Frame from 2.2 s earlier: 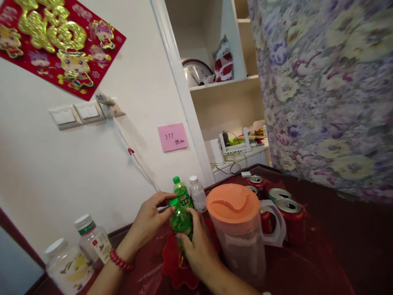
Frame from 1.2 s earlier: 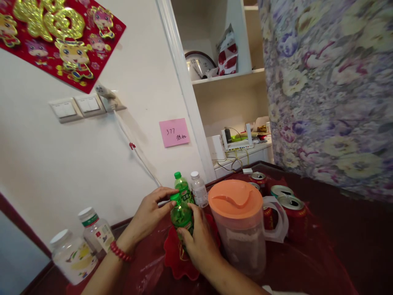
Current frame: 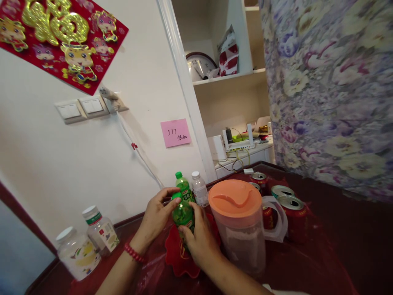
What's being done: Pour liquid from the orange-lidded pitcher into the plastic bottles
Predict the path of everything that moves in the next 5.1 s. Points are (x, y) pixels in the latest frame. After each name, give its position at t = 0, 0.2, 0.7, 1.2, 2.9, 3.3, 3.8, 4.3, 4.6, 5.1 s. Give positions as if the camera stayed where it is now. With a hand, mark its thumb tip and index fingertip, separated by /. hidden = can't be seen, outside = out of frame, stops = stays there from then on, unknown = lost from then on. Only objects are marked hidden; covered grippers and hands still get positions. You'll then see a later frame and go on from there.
green plastic bottle with green cap: (183, 217) (183, 218) (183, 218) (184, 219) (171, 200) stops
clear bottle with white and yellow label: (79, 254) (79, 254) (79, 254) (79, 254) (79, 254) (79, 254) (96, 247) (115, 240) (127, 235) (128, 259)
white bottle cap: (65, 234) (65, 234) (65, 234) (65, 234) (65, 234) (65, 234) (97, 227) (130, 219) (150, 214) (164, 243)
left hand: (180, 198)/(181, 191) (178, 198)/(180, 189) (178, 198)/(178, 187) (184, 207)/(177, 189) (176, 195)/(169, 188) (136, 201)/(126, 192) unknown

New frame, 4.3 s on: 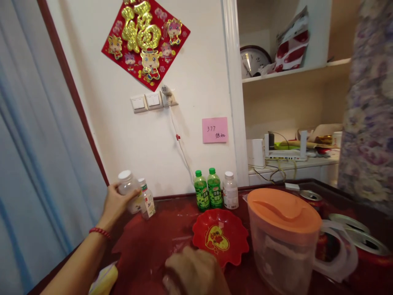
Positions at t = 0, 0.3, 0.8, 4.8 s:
clear bottle with white and yellow label: (161, 206) (172, 205) (171, 223) (213, 218)
white bottle cap: (175, 193) (192, 194) (202, 222) outside
clear pitcher with orange lid: (282, 242) (282, 242) (282, 242) (221, 194)

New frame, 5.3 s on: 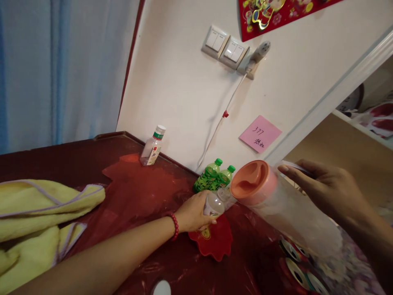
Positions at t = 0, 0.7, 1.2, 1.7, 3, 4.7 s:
clear pitcher with orange lid: (287, 209) (286, 207) (288, 208) (287, 208) (286, 209) (301, 265)

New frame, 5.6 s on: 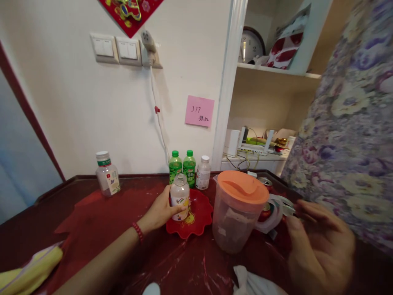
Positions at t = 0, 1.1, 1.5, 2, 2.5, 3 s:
white bottle cap: (152, 290) (178, 189) (181, 180) (181, 181) stops
left hand: (185, 205)/(180, 188) (184, 209)/(180, 193) (182, 211)/(180, 192) (183, 215)/(179, 194) unknown
right hand: (289, 214)/(298, 206) (176, 197)/(174, 184) (178, 181)/(178, 174) (174, 182)/(182, 177) (173, 184)/(180, 180) (172, 183)/(181, 182)

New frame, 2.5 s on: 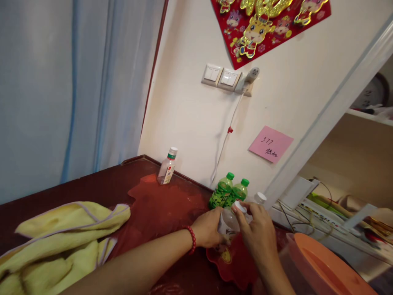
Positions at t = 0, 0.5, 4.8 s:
clear bottle with white and yellow label: (228, 225) (228, 225) (221, 187)
white bottle cap: (240, 208) (239, 208) (218, 171)
clear bottle with green neck band: (167, 168) (167, 168) (189, 193)
white bottle cap: (173, 151) (173, 151) (220, 203)

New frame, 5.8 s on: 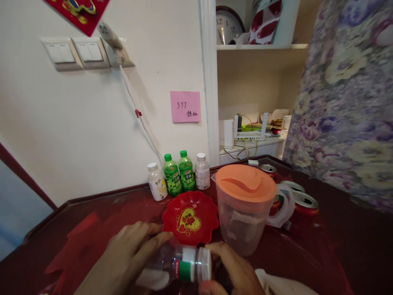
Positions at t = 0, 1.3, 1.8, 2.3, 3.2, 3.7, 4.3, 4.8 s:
clear pitcher with orange lid: (244, 209) (244, 209) (244, 209) (244, 209) (229, 192) (219, 179) (219, 170) (218, 166)
clear bottle with green neck band: (163, 265) (137, 223) (178, 205) (180, 207) (181, 207) (182, 207) stops
left hand: (142, 274)/(169, 236) (139, 235)/(140, 196) (185, 209)/(177, 187) (184, 210)/(178, 188) (183, 218)/(176, 193) (183, 221)/(178, 196) (187, 222)/(178, 199) (186, 223)/(179, 202)

